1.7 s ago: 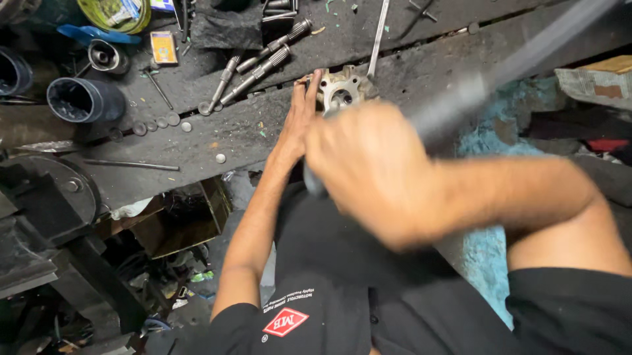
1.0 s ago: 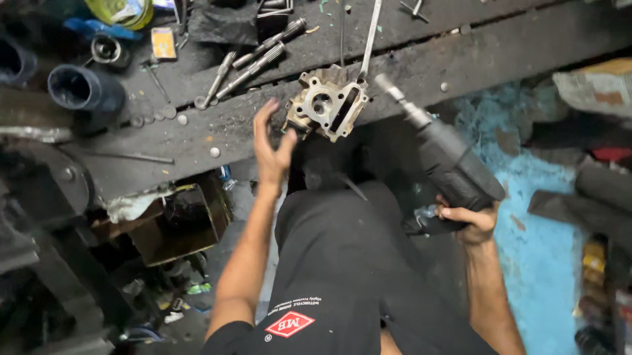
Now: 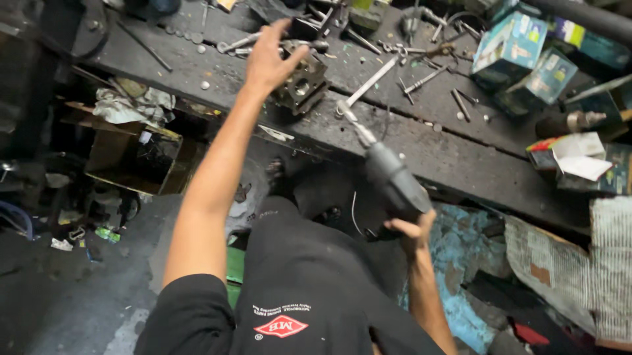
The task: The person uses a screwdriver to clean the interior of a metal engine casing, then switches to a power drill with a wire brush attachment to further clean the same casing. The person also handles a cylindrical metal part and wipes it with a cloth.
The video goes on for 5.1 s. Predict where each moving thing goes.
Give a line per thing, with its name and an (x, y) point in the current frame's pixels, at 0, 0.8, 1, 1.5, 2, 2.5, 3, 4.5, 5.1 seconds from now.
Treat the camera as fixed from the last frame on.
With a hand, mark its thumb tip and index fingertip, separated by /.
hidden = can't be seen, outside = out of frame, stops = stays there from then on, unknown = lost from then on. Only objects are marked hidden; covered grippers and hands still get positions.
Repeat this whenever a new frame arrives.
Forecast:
grey power drill with brush bit: (391, 175) (353, 126) (357, 122) (368, 130) (368, 130) (372, 135) (379, 137) (374, 141) (372, 141)
left hand: (305, 49)/(288, 30) (297, 44)/(295, 33) (295, 42)/(295, 35) (294, 45)/(294, 40) stops
right hand: (397, 223)/(403, 192) (370, 166)/(371, 121) (372, 167)/(372, 120) (380, 170)/(382, 126) (379, 174)/(384, 130) (385, 175)/(388, 137) (390, 179)/(389, 163) (384, 183)/(383, 165) (382, 184)/(381, 166)

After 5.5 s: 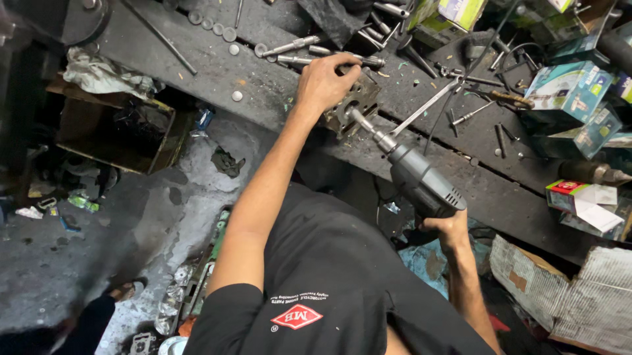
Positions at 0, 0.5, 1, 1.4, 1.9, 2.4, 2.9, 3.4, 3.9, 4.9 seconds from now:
grey power drill with brush bit: (419, 176) (432, 179) (410, 179) (415, 179) (421, 185) (410, 184) (430, 176) (442, 167) (410, 144) (405, 131)
metal engine casing: (350, 105) (350, 102) (353, 104) (352, 104) (356, 106) (368, 97) (367, 104) (319, 91) (323, 81) (314, 71)
left hand: (358, 68)/(357, 61) (359, 67)/(358, 57) (360, 66)/(358, 57) (360, 68)/(358, 58) (361, 73)/(361, 65) (363, 75)/(375, 69) (356, 74)/(370, 71) (283, 93)/(285, 76) (299, 50)/(305, 51) (272, 41)/(304, 58)
right hand: (425, 224)/(425, 204) (431, 225)/(433, 207) (412, 224)/(425, 184) (420, 224)/(432, 180) (427, 229)/(435, 190) (423, 228)/(431, 186) (449, 220)/(448, 170) (470, 206)/(460, 154) (431, 182)/(434, 131) (443, 163)/(423, 109)

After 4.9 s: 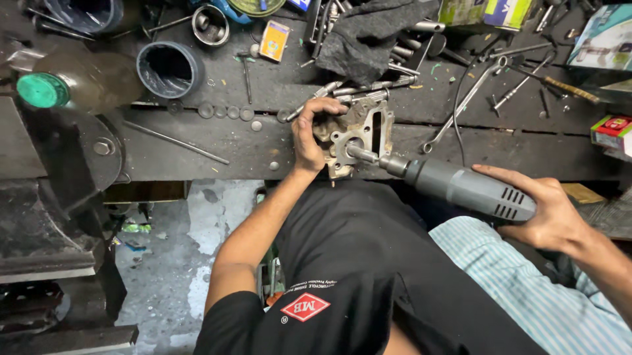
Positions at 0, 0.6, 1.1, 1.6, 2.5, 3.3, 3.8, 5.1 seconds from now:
grey power drill with brush bit: (459, 187) (464, 192) (462, 195) (483, 209) (521, 190) (400, 194) (397, 190) (394, 201)
metal engine casing: (354, 138) (354, 134) (354, 135) (357, 151) (336, 145) (324, 153) (321, 158) (323, 164)
left hand: (301, 119)/(333, 111) (301, 118)/(334, 115) (313, 124)/(341, 122) (319, 147)/(327, 133) (332, 128)/(312, 122) (321, 135)/(314, 118) (326, 137)/(317, 115) (334, 142)/(320, 116)
right hand: (503, 228)/(480, 167) (501, 238)/(483, 175) (508, 237)/(482, 171) (503, 257)/(510, 200) (519, 238)/(540, 191) (418, 224)/(420, 186) (410, 228)/(412, 184) (410, 234)/(419, 198)

